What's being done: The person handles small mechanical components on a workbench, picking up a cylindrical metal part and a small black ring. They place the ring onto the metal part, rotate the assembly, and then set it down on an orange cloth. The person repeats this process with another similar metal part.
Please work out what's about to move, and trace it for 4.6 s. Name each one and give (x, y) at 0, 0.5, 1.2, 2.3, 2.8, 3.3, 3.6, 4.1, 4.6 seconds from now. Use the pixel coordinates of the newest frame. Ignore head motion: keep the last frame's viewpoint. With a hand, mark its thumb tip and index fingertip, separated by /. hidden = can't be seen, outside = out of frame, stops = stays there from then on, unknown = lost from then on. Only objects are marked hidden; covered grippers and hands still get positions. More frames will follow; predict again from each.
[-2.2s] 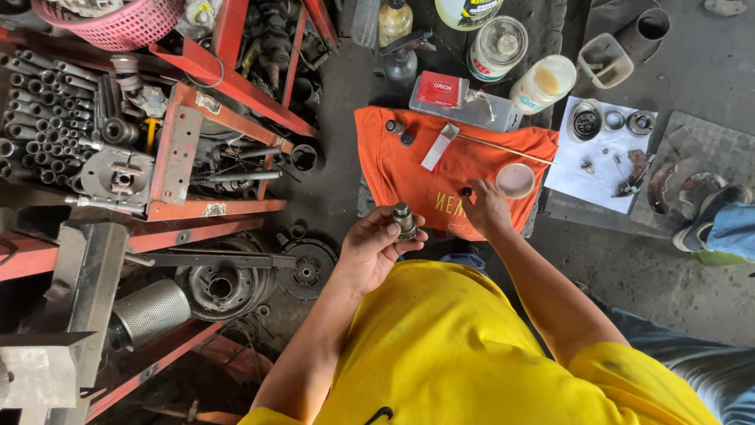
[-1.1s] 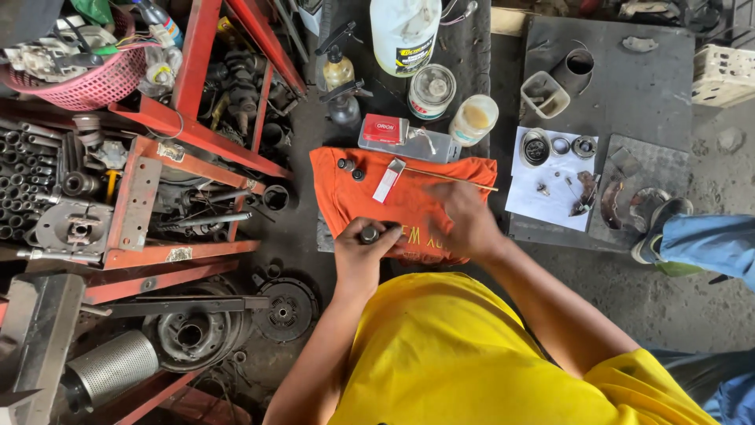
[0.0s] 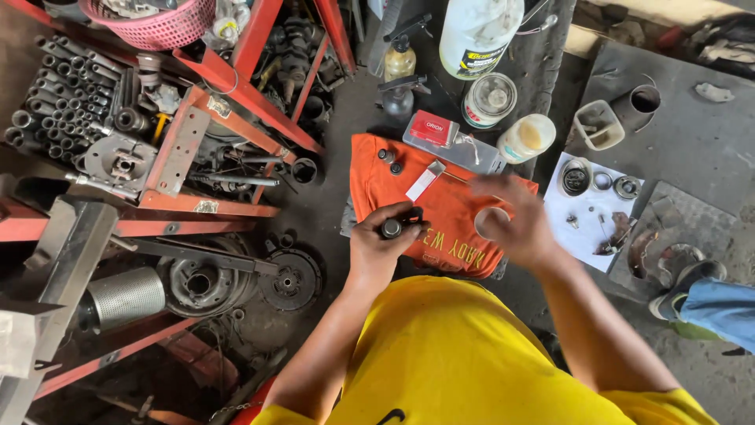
cylindrical metal piston: (390, 228) (401, 237) (390, 246) (411, 238) (423, 239) (427, 251) (429, 258) (441, 275) (458, 301)
small black rubber ring: (414, 214) (424, 228) (428, 250) (449, 246) (430, 234) hidden hidden hidden hidden
left hand: (420, 230)/(410, 205) (422, 245)/(424, 206) (426, 262)/(420, 237) (433, 253)/(423, 238) (424, 241)/(431, 237) (420, 238)/(432, 245) (424, 240)/(442, 250) (440, 246)/(447, 265) (465, 263)/(466, 285)
right hand: (483, 214)/(470, 179) (436, 241)/(426, 217) (420, 264)/(431, 242) (454, 249)/(452, 239) (440, 245)/(441, 231) (430, 259)/(417, 220) (431, 266)/(422, 222) (444, 285)/(427, 239) (476, 301)/(450, 259)

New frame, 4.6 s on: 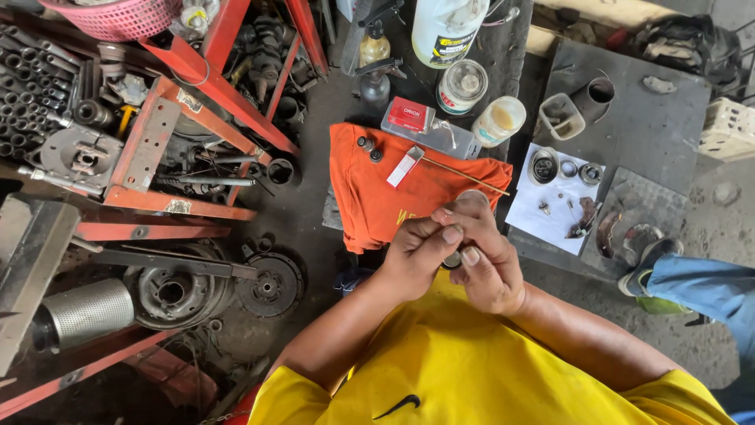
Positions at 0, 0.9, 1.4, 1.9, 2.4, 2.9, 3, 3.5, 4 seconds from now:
cylindrical metal piston: (452, 256) (404, 229) (359, 204) (351, 197) (367, 200) (384, 181) (392, 180) (374, 199) (372, 179)
small black rubber ring: hidden (397, 229) (353, 207) (345, 198) (359, 200) (379, 185) (386, 184) (369, 202) hidden
left hand: (456, 220)/(458, 243) (376, 202)/(408, 212) (363, 222)/(372, 198) (354, 212)/(350, 188) (371, 216)/(364, 195) (396, 194)/(377, 181) (401, 193)/(382, 181) (383, 209)/(371, 193) (380, 191)/(373, 176)
right hand: (470, 250)/(442, 214) (417, 261)/(400, 239) (380, 224)/(383, 194) (379, 224)/(365, 183) (383, 219)/(367, 183) (424, 194)/(404, 194) (425, 201)/(411, 183) (419, 229)/(410, 208) (449, 264)/(445, 250)

